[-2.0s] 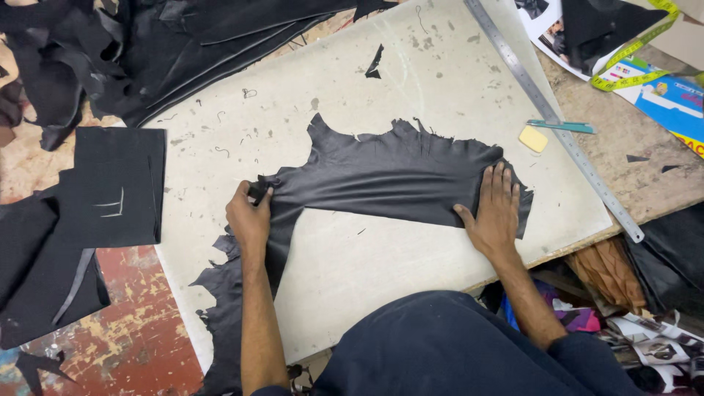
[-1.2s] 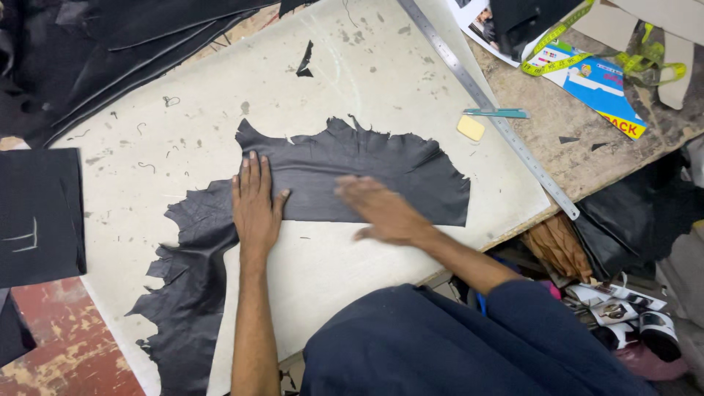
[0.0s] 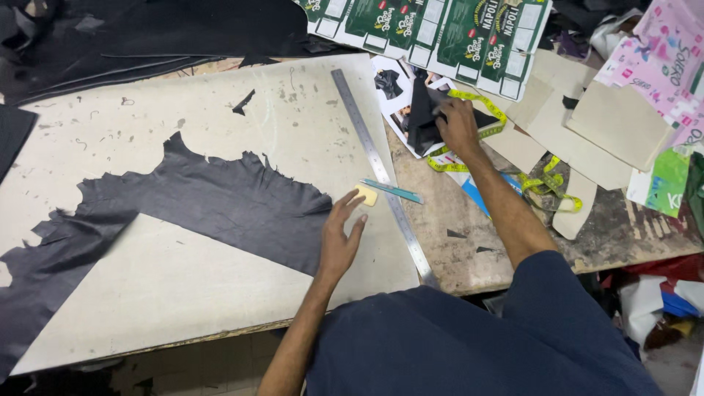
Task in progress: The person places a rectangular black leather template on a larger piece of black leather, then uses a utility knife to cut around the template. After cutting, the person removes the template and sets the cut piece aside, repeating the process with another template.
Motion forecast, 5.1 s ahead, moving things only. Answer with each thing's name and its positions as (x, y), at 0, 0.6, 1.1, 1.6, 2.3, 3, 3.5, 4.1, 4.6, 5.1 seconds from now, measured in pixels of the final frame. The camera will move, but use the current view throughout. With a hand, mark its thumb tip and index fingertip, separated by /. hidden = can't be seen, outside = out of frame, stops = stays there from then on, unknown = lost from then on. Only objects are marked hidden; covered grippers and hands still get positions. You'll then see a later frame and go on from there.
rectangular black leather template: (438, 116) (431, 101) (412, 107) (390, 139) (253, 212) (249, 231) (285, 327) (234, 218) stops
left hand: (365, 219)/(362, 195) (375, 176)/(383, 150) (409, 161)/(396, 124) (325, 181)/(332, 159) (186, 169)/(185, 162) (232, 195)/(222, 183) (292, 331)/(297, 301) (186, 177)/(182, 165) (201, 212)/(186, 193) (235, 233)/(213, 207)
right hand: (434, 116)/(434, 101) (457, 11)/(454, 13) (427, 56)/(418, 57) (447, 69)/(446, 66) (331, 269)/(312, 253) (283, 307)/(283, 286) (321, 370)/(317, 345) (313, 248)/(326, 239) (322, 255)/(347, 236) (326, 267)/(324, 256)

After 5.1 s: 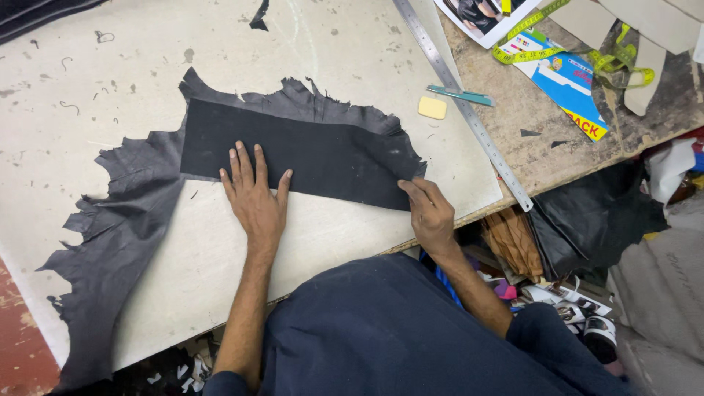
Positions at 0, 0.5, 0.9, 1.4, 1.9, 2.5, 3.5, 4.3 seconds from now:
left hand: (291, 173)/(258, 149) (287, 172)/(252, 145) (263, 169)/(238, 152) (260, 175)/(237, 157) (220, 175)/(211, 164) (216, 178)/(208, 167) (403, 166)/(402, 153) (407, 169)/(403, 161)
right hand: (408, 188)/(405, 177) (404, 187)/(405, 167) (405, 180)/(405, 160) (410, 180)/(409, 160) (409, 180)/(408, 160) (405, 186)/(408, 163) (419, 167)/(430, 163) (422, 173)/(430, 160)

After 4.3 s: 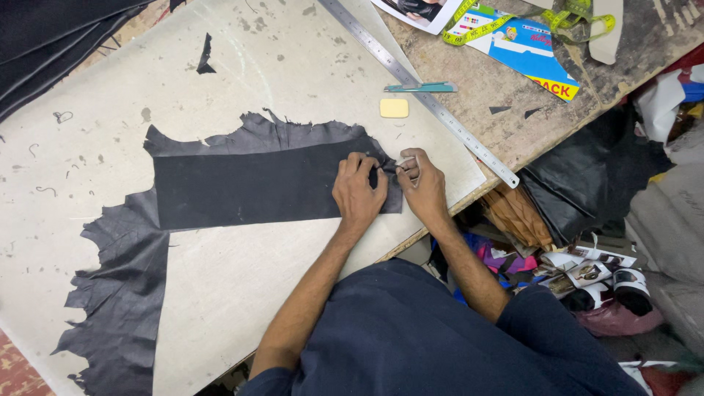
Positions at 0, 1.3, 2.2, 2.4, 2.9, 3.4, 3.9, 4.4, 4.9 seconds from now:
large irregular black leather piece: (147, 215) (192, 197) (191, 192) (191, 194) (192, 197) (185, 193) stops
rectangular black leather template: (269, 187) (290, 183) (293, 181) (293, 182) (294, 182) (294, 180) (305, 176) (303, 179) (294, 175)
left hand: (381, 171)/(376, 164) (359, 171)/(358, 163) (380, 175)/(374, 164) (387, 182)/(379, 165) (388, 183)/(382, 164) (378, 176)/(384, 155) (307, 200)/(313, 180) (279, 202)/(266, 186) (225, 209)/(193, 199)
right hand: (399, 171)/(404, 155) (395, 160)/(400, 159) (392, 158)/(395, 153) (393, 155)/(396, 152) (391, 149)/(396, 146) (398, 198)/(391, 185) (390, 198)/(382, 181) stops

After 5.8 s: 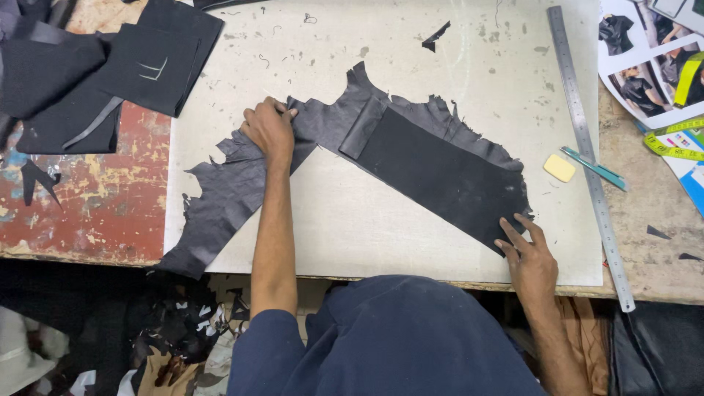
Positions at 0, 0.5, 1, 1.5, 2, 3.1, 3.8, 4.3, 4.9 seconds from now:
rectangular black leather template: (429, 171) (431, 173) (432, 171) (430, 172) (423, 165) (419, 165) (418, 165) stops
left hand: (295, 112)/(278, 106) (282, 102)/(272, 102) (278, 96)/(268, 93) (388, 154)/(388, 132) (326, 124)/(327, 99) (363, 172)/(356, 157) (372, 178)/(357, 159) (370, 180)/(354, 162) (365, 180)/(351, 163)
right hand: (496, 245)/(501, 222) (496, 247)/(501, 223) (497, 246)/(502, 222) (497, 244)/(502, 221) (496, 245)/(501, 222) (504, 245)/(502, 221) (498, 249)/(504, 224) (495, 253)/(505, 228) (494, 257)/(496, 235)

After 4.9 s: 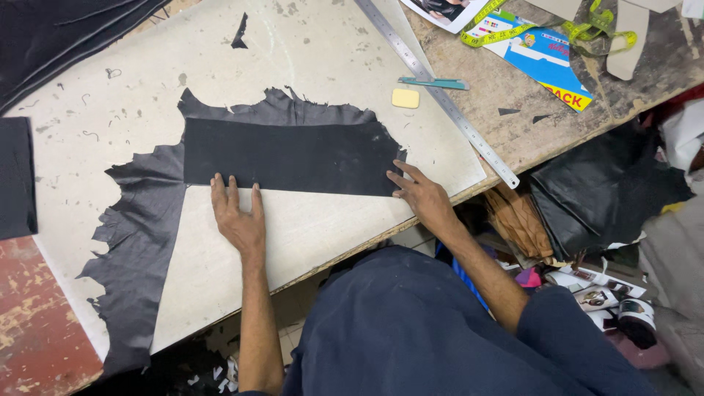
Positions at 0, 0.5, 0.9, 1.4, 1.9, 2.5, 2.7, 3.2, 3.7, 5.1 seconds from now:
rectangular black leather template: (289, 156) (288, 156) (313, 132) (313, 128) (312, 132) (312, 132) (312, 132) (312, 132) (312, 132) (309, 137)
teal utility knife: (433, 82) (433, 82) (433, 82) (430, 84) (405, 165) (405, 172) (401, 242) (454, 180) (390, 138) (386, 162)
left hand: (254, 188)/(233, 180) (374, 175)/(383, 151) (377, 187)/(390, 148) (377, 188)/(391, 148) (386, 190)/(399, 149) (391, 189)/(403, 148) (391, 191)/(403, 147) (384, 188)/(385, 141) (379, 188)/(380, 139) (370, 179)/(369, 138)
right hand: (395, 195)/(388, 176) (394, 194)/(387, 175) (427, 126)/(418, 115) (431, 87)/(434, 76) (402, 172)/(408, 150) (401, 177)/(406, 158) (395, 245)/(401, 218) (448, 178)/(444, 154) (387, 144)/(384, 123) (382, 188)/(379, 152)

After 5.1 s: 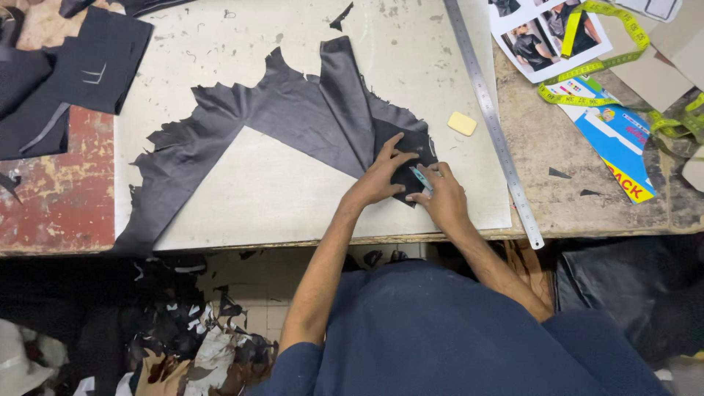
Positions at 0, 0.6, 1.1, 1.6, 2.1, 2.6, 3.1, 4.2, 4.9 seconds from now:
large irregular black leather piece: (269, 108) (269, 108) (249, 105) (228, 112) stops
rectangular black leather template: (363, 130) (363, 139) (351, 135) (339, 131) stops
teal utility knife: (422, 179) (417, 181) (419, 180) (425, 179) (431, 183) (434, 185) (433, 184) (438, 179) (435, 177)
left hand: (402, 191)/(416, 153) (320, 150)/(303, 122) (286, 129)/(266, 118) (312, 114)/(298, 94) (328, 116)/(288, 94) (326, 120)/(285, 97) (327, 119)/(284, 95) (328, 115)/(283, 91) (323, 111)/(277, 86)

